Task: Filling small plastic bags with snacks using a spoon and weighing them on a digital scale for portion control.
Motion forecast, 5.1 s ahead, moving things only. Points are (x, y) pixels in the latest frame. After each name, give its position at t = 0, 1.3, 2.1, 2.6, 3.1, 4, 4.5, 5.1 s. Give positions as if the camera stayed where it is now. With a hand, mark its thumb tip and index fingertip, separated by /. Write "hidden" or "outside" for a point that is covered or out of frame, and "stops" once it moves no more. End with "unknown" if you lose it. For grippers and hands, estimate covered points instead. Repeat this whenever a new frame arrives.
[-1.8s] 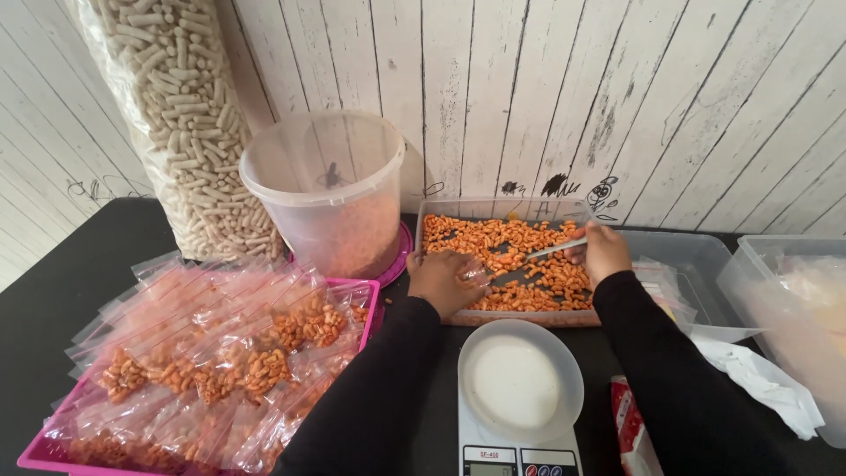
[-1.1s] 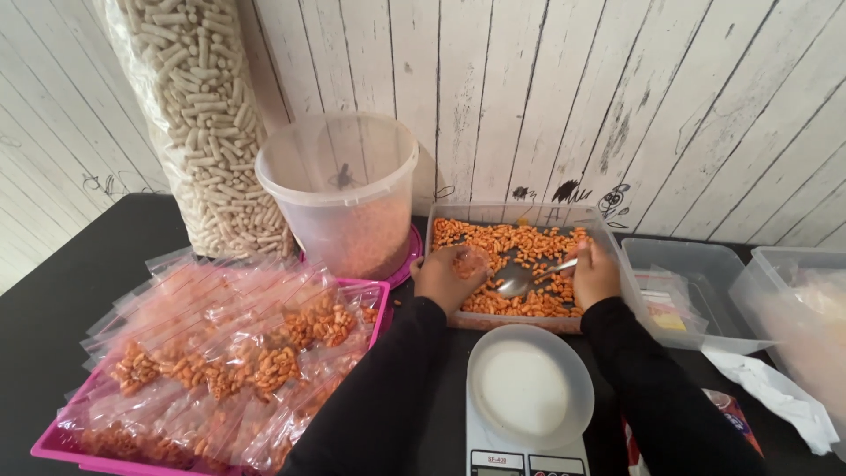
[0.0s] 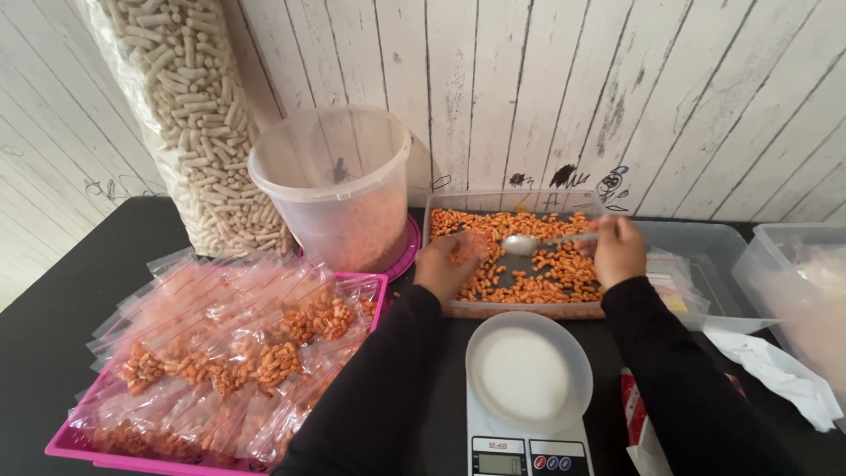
metal spoon: (545, 242) hidden (560, 285) stops
small clear zip bag of orange snacks: (467, 250) (511, 258) (508, 280) (505, 281) (511, 281) (522, 267) (517, 267) (513, 278)
left hand: (483, 256)/(468, 244) (502, 271)/(497, 260) (506, 274)/(504, 260) (497, 269)/(497, 263) (507, 271)/(498, 249) (515, 287)/(504, 263) (518, 290)/(509, 282) (508, 261)/(504, 254)
right hand: (610, 221)/(596, 229) (510, 276)/(512, 261) (511, 270)/(507, 265) (515, 269)/(513, 275) (511, 276)/(512, 272) (525, 249)/(520, 245) (531, 248)/(522, 252) (518, 265)/(520, 261)

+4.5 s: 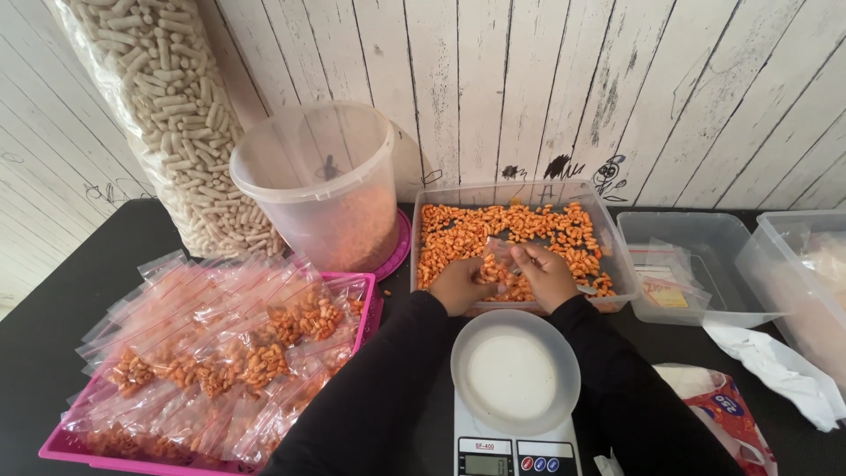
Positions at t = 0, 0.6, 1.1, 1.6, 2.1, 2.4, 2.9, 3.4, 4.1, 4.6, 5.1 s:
small clear zip bag of orange snacks: (500, 266) (496, 277) (502, 271) (503, 312) (496, 330) (496, 330) (506, 318) (494, 307) (294, 360) (304, 335) hidden
left hand: (503, 288)/(495, 280) (492, 259)/(489, 252) (494, 248)/(493, 244) (480, 287)/(480, 286) (456, 294)/(435, 265) (448, 316)/(427, 284) (473, 315)/(462, 284) (485, 316)/(473, 310) (283, 346)/(278, 342) (280, 320)/(253, 298) (439, 302)/(431, 302)
right hand: (513, 246)/(505, 250) (502, 263)/(504, 259) (518, 252)/(518, 242) (524, 290)/(521, 284) (580, 303)/(573, 276) (605, 331)/(592, 303) (538, 294)/(541, 275) (506, 282)/(504, 284) (297, 398)/(291, 371) (328, 373)/(325, 357) (592, 269)/(597, 254)

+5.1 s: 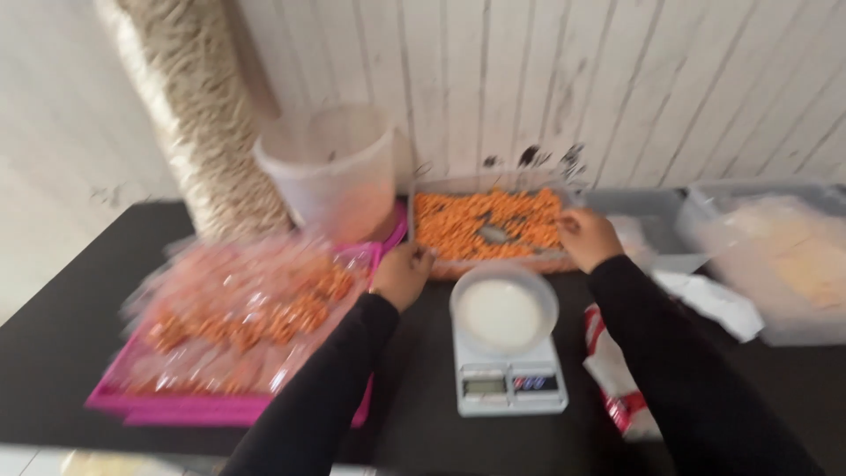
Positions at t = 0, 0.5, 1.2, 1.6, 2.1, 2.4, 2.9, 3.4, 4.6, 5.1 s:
small clear zip bag of orange snacks: hidden hidden hidden (618, 238) (519, 207) (481, 232) (479, 232) (477, 227) (473, 232) (462, 219)
left hand: (435, 254)/(428, 257) (478, 231)/(470, 240) (475, 234)/(471, 241) (474, 235)/(471, 242) (487, 236)/(470, 203) (480, 235)/(478, 232) (477, 237)/(468, 233) (465, 217)/(448, 208) (480, 242)/(477, 214) (477, 232)/(463, 203)
right hand: (555, 228)/(559, 218) (628, 255)/(629, 254) (638, 242)/(640, 239) (633, 232)/(631, 235) (538, 200)/(532, 204) (496, 224)/(495, 226) (488, 238)/(483, 227) (500, 228)/(494, 217) (486, 235)/(477, 226) (539, 256)/(542, 258)

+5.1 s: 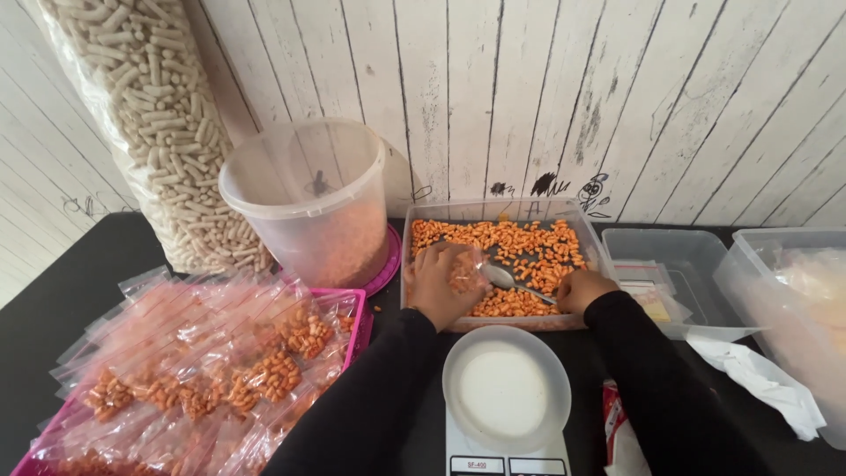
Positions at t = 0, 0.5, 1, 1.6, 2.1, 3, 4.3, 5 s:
metal spoon: (521, 287) (546, 274) (507, 285) (538, 261) (509, 247) (503, 280) (530, 280) (522, 270)
small clear zip bag of orange snacks: (467, 270) (467, 266) (466, 265) (467, 266) (471, 268) (444, 254) (462, 252) (496, 270)
left hand: (484, 288)/(469, 249) (483, 287)/(464, 245) (483, 286)/(463, 245) (481, 287)/(461, 251) (487, 287)/(465, 262) (467, 260)/(437, 238) (460, 247)/(463, 243) (489, 271)/(486, 276)
right hand: (555, 304)/(559, 305) (583, 247)/(580, 251) (532, 264)/(518, 271) (587, 238)/(574, 245) (546, 218)/(533, 232) (534, 256)/(520, 265) (561, 274)/(563, 263) (512, 266)/(509, 266)

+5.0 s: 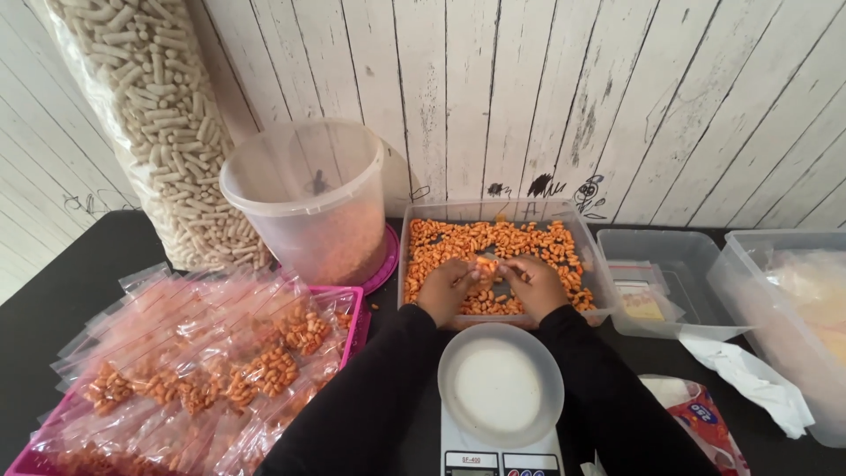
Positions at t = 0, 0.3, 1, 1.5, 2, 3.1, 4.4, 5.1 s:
left hand: (480, 272)/(478, 277) (481, 267)/(483, 276) (488, 283)/(483, 268) (486, 288)/(482, 277) (483, 293)/(483, 289) (479, 296)/(477, 285) (476, 288)/(471, 277) (475, 260)/(476, 264)
right hand: (503, 267)/(500, 267) (504, 267)/(499, 265) (495, 274)/(488, 273) (499, 270)/(491, 266) (498, 290)/(489, 264) (504, 264)/(500, 269) (497, 272)/(496, 269) (504, 275)/(502, 262)

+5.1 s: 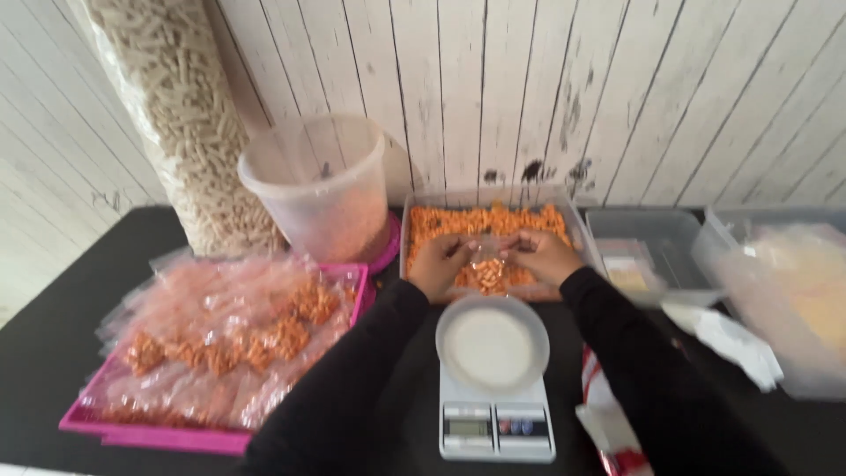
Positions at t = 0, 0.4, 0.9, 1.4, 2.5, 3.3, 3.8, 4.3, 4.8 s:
small clear zip bag of orange snacks: (488, 266) (485, 320) (485, 320) (484, 314) (435, 317) (326, 315) hidden hidden hidden
left hand: (474, 242)/(476, 246) (465, 283)/(446, 255) (441, 301)/(421, 273) (430, 321)/(424, 299) (422, 346)/(396, 294) (305, 303)/(299, 309) (360, 289)/(342, 275) (465, 281)/(462, 275) (463, 272)/(463, 273)
right hand: (502, 256)/(499, 244) (522, 289)/(524, 263) (575, 307)/(568, 285) (497, 289)/(497, 281) (453, 293)/(449, 288) (334, 336)/(319, 328) (419, 303)/(406, 294) (656, 259)/(655, 254) (647, 276)/(649, 280)

